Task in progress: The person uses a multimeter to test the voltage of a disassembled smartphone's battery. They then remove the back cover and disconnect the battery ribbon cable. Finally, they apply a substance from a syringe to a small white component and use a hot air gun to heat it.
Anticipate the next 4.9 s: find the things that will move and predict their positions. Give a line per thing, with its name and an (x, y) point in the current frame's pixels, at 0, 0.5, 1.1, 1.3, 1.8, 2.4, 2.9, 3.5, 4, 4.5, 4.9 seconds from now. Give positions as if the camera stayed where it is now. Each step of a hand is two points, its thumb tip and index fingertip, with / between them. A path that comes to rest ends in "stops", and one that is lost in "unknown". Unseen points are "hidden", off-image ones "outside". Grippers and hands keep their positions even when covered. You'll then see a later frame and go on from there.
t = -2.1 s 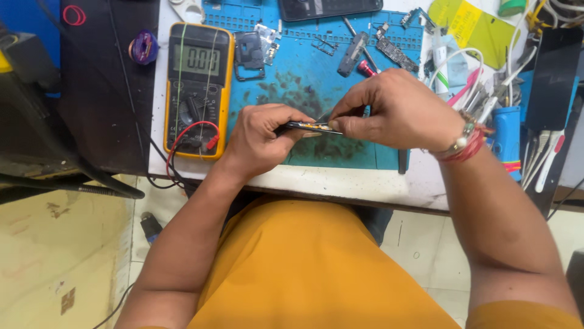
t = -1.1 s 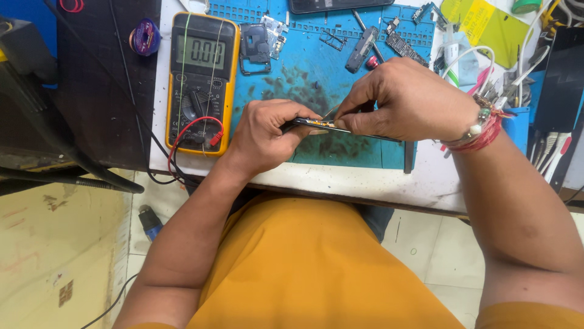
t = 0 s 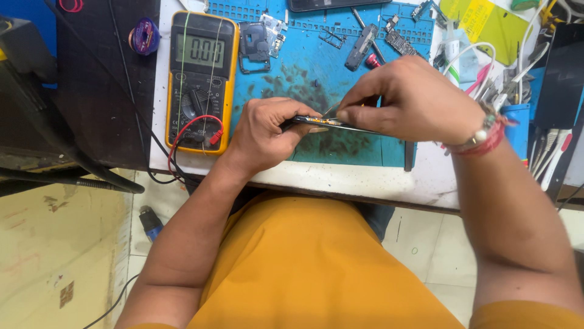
opened smartphone: (336, 126) (340, 145) (343, 145) (343, 145) (345, 144) (354, 132) (354, 133) (353, 130) (341, 139) (321, 144) (335, 145)
orange ribbon cable with small board: hidden (353, 114) (357, 117) (361, 123) (363, 123) (365, 113) (367, 115) (365, 109) (362, 123) hidden hidden
flat metal file: (409, 155) (409, 155) (409, 155) (409, 155) (409, 155) (409, 155) (409, 155) (421, 109) stops
red precision screwdriver: (373, 61) (373, 61) (373, 61) (373, 61) (373, 61) (373, 61) (373, 61) (389, 88) (388, 98) stops
left hand: (312, 126)/(315, 118) (299, 151)/(316, 135) (298, 146)/(317, 128) (299, 143)/(317, 129) (311, 142)/(319, 129) (318, 135)/(317, 129) (318, 135)/(317, 130) (312, 127)/(319, 122) (321, 171)/(315, 120) stops
right hand: (350, 118)/(345, 109) (357, 162)/(364, 147) (358, 164)/(364, 151) (359, 162)/(366, 149) (362, 160)/(369, 147) (367, 170)/(383, 162) (339, 185)/(346, 182) (430, 140)/(441, 138) (361, 144)/(364, 134) (326, 135)/(328, 124) (336, 132)/(339, 122)

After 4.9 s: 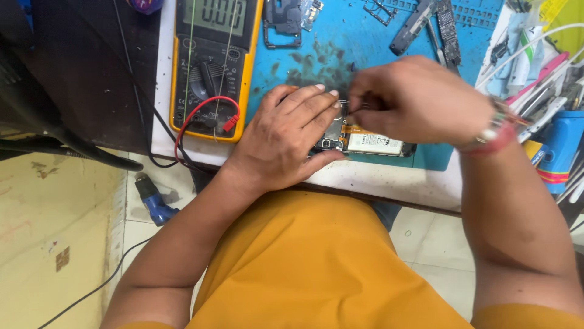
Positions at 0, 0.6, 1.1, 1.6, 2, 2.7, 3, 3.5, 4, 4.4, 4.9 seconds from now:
opened smartphone: (358, 135) (363, 128) (367, 130) (366, 130) (365, 130) (367, 125) (369, 124) (367, 125) (367, 129) (368, 129) (367, 116)
orange ribbon cable with small board: hidden hidden (430, 156) (432, 155) (470, 135) (398, 77) (395, 63) stops
white USB cable: (520, 48) (502, 62) (516, 3) stops
left hand: (340, 159)/(335, 107) (341, 157)/(335, 106) (341, 157)/(336, 106) (340, 158)/(334, 107) (338, 157)/(333, 107) (342, 161)/(333, 108) (347, 160)/(333, 106) (348, 161)/(333, 107) (347, 162)/(336, 104) (342, 151)/(332, 95) (335, 156)/(340, 95)
right hand: (361, 121)/(365, 109) (433, 134)/(463, 132) (415, 152)/(431, 165) (416, 154)/(430, 164) (463, 122)/(478, 136) (508, 90)/(535, 89) (464, 104)/(486, 102) (436, 116)/(448, 113) (418, 120)/(430, 119) (385, 134)/(397, 131) (343, 146)/(348, 138)

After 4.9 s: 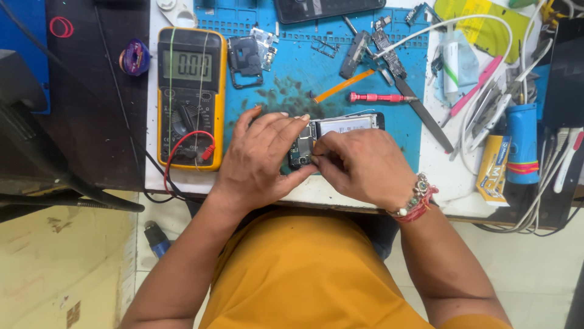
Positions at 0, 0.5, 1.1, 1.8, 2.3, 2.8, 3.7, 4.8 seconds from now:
left hand: (313, 172)/(305, 118) (316, 169)/(306, 117) (315, 171)/(306, 119) (314, 170)/(305, 118) (315, 170)/(305, 118) (315, 170)/(306, 117) (322, 169)/(302, 112) (287, 134)/(270, 102)
right hand: (318, 161)/(322, 153) (323, 160)/(327, 153) (326, 160)/(327, 152) (326, 158)/(326, 151) (325, 159)/(324, 152) (350, 172)/(357, 167) (474, 116)/(496, 107) (532, 125)/(547, 114)

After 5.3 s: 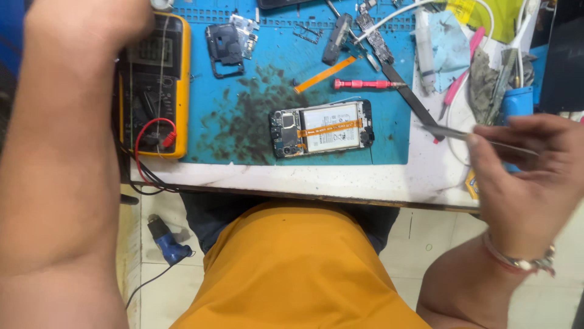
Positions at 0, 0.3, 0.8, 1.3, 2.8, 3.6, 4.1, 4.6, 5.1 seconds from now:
metal tweezers: (479, 140) (452, 134) (357, 177) (358, 174) (362, 175) (357, 174) stops
white magnifying loupe: (223, 78) (257, 115) (307, 168) (309, 175) (299, 157) stops
right hand: (474, 139)/(515, 128) (428, 129)/(436, 124) (335, 177)/(342, 161) (330, 176)/(343, 159) (333, 157)/(342, 151) (327, 155)/(332, 150) stops

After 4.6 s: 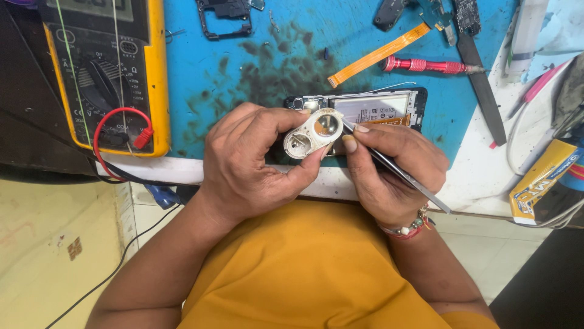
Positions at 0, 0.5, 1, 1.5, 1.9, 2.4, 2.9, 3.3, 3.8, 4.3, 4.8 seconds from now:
metal tweezers: (394, 166) (393, 165) (393, 166) (394, 170) (393, 167) (396, 170) (416, 179) (420, 196) (554, 55) (465, 239) (462, 191)
white magnifying loupe: (314, 133) (314, 131) (313, 134) (312, 136) (312, 137) (311, 137) (260, 104) (232, 82) stops
white syringe with green stripe: hidden hidden hidden hidden hidden hidden hidden hidden (324, 205) (349, 184) (308, 141)
left hand: (319, 147)/(301, 120) (319, 144)/(300, 116) (318, 148)/(299, 121) (316, 148)/(299, 121) (317, 148)/(298, 120) (317, 149)/(299, 121) (274, 124)/(245, 82) (197, 44)/(170, 26) (333, 185)/(342, 174) (338, 186)/(342, 155) (271, 133)/(298, 131)
right hand: (352, 136)/(362, 131) (353, 132)/(363, 128) (353, 134)/(364, 131) (353, 140)/(362, 135) (350, 136)/(361, 132) (352, 141)/(362, 137) (376, 150)/(395, 143) (376, 157)/(395, 155) (520, 32)/(565, 7) (381, 185)/(395, 155) (425, 180)/(419, 149)

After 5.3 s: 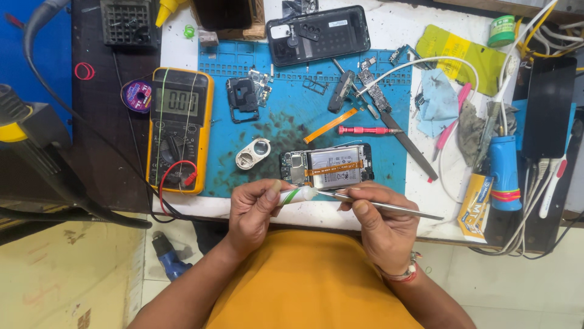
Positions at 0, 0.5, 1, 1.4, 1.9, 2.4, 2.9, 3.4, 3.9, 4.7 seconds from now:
metal tweezers: (381, 205) (373, 201) (345, 200) (331, 195) (327, 193) (330, 195) (337, 200) (458, 117) stops
white syringe with green stripe: (294, 196) (283, 179) (251, 128) stops
soldering iron: (50, 9) (50, 9) hidden hidden hidden hidden hidden hidden hidden (413, 229)
left hand: (274, 192)/(290, 190) (266, 179)/(281, 176) (302, 190)/(289, 157) (313, 202)/(298, 173) (313, 201)/(299, 173) (311, 200)/(297, 172) (311, 200)/(296, 172) (146, 119)/(122, 94) unknown
right hand: (360, 206)/(354, 192) (367, 205)/(364, 186) (330, 188)/(332, 172) (325, 186)/(325, 174) (324, 187)/(323, 176) (325, 188)/(324, 179) (333, 190)/(334, 183) (398, 175)/(427, 159) (338, 216)/(345, 214) (418, 207)/(425, 198)

